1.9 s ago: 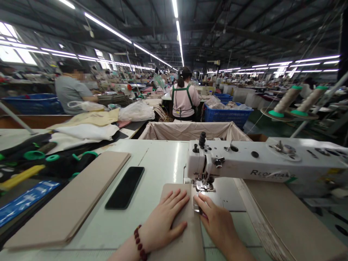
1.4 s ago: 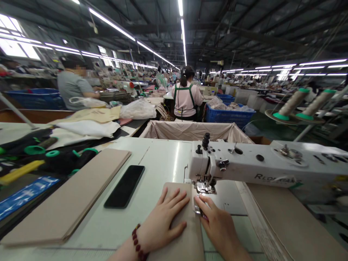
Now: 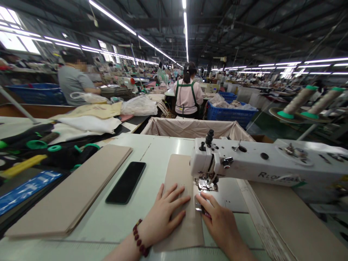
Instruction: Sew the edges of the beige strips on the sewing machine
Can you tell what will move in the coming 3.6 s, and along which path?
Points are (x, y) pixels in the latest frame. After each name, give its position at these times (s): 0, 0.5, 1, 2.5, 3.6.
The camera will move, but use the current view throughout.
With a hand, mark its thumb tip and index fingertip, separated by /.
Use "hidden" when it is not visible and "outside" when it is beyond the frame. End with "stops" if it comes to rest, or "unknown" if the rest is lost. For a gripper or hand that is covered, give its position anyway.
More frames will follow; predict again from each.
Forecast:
beige fabric strip: (180, 194) (181, 179) (181, 169) (180, 177) (157, 246)
left hand: (182, 211)/(191, 198) (182, 212)/(191, 199) (187, 216)/(194, 196) (182, 188)/(184, 179) outside
right hand: (210, 212)/(197, 196) (210, 213)/(197, 196) (210, 212)/(198, 196) (208, 211)/(199, 198) outside

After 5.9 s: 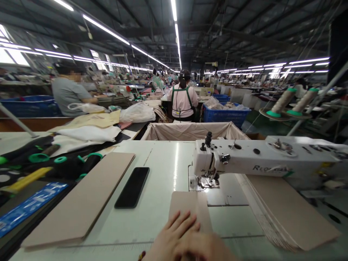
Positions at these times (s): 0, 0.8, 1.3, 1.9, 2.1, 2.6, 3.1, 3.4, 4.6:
beige fabric strip: (189, 228) (187, 228) (187, 227) (185, 213) (184, 206) (184, 193) (184, 179) (184, 172) (183, 162)
left hand: (193, 255)/(204, 227) (193, 219)/(199, 197) (192, 215)/(199, 195) (190, 213)/(197, 198) (190, 213)/(197, 198) unknown
right hand: (191, 249)/(185, 234) (214, 207)/(202, 192) (214, 205)/(202, 190) (214, 206)/(202, 192) stops

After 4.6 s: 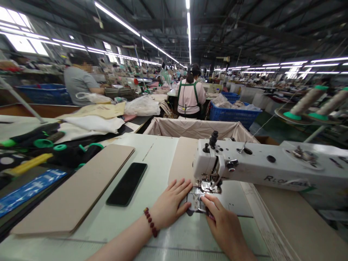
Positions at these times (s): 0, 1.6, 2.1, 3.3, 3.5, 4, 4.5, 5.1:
beige fabric strip: (184, 161) (169, 245) (164, 249) (184, 255) (113, 218) (94, 183) (84, 186) (84, 186)
beige fabric strip: (302, 225) (302, 225) (302, 225) hidden hidden hidden (177, 237) (181, 235)
left hand: (191, 203)/(195, 184) (170, 252)/(189, 241) outside (160, 256)/outside (95, 204)/(95, 197) (96, 153)/(90, 158) outside/(193, 235) (186, 223)/(196, 203)
right hand: (215, 215)/(202, 198) outside/(237, 260) outside unknown

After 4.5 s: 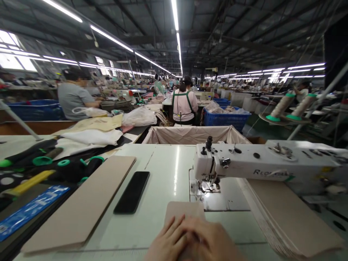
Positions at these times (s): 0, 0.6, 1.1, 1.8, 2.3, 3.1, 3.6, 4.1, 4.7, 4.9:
beige fabric strip: (184, 236) (187, 234) (188, 233) (186, 223) (185, 209) (186, 187) (184, 175) (184, 166) stops
left hand: (190, 258)/(199, 231) (191, 222)/(198, 202) (191, 221)/(198, 202) (190, 217)/(197, 201) (189, 217)/(197, 202) (189, 215)/(197, 202) (191, 217)/(197, 200) (192, 204)/(195, 189) stops
right hand: (198, 222)/(190, 211) (216, 212)/(201, 196) stops

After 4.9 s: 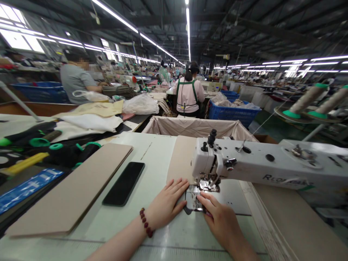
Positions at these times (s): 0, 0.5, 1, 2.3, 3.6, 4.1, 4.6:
beige fabric strip: (182, 160) (182, 160) (175, 194) (157, 254) (51, 203) (83, 184) (80, 186)
beige fabric strip: (299, 222) (299, 222) (299, 222) (299, 222) hidden hidden (181, 226)
left hand: (186, 202)/(191, 184) (186, 202)/(191, 183) (184, 187)/(182, 176) outside (58, 178)/(70, 168) (92, 165)/(85, 163) (186, 259)/(196, 242)
right hand: (212, 213)/(198, 197) (210, 212)/(198, 197) (208, 212)/(201, 205) outside unknown

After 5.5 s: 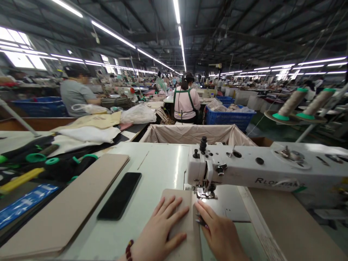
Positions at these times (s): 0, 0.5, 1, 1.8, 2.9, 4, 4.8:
beige fabric strip: (181, 238) (180, 237) (178, 236) (176, 213) (178, 182) (178, 168) (178, 168)
left hand: (183, 234)/(189, 208) (183, 232)/(190, 207) (178, 220)/(187, 204) (178, 220)/(187, 207) (181, 226)/(190, 210) (186, 212)/(190, 192) (186, 211)/(190, 192)

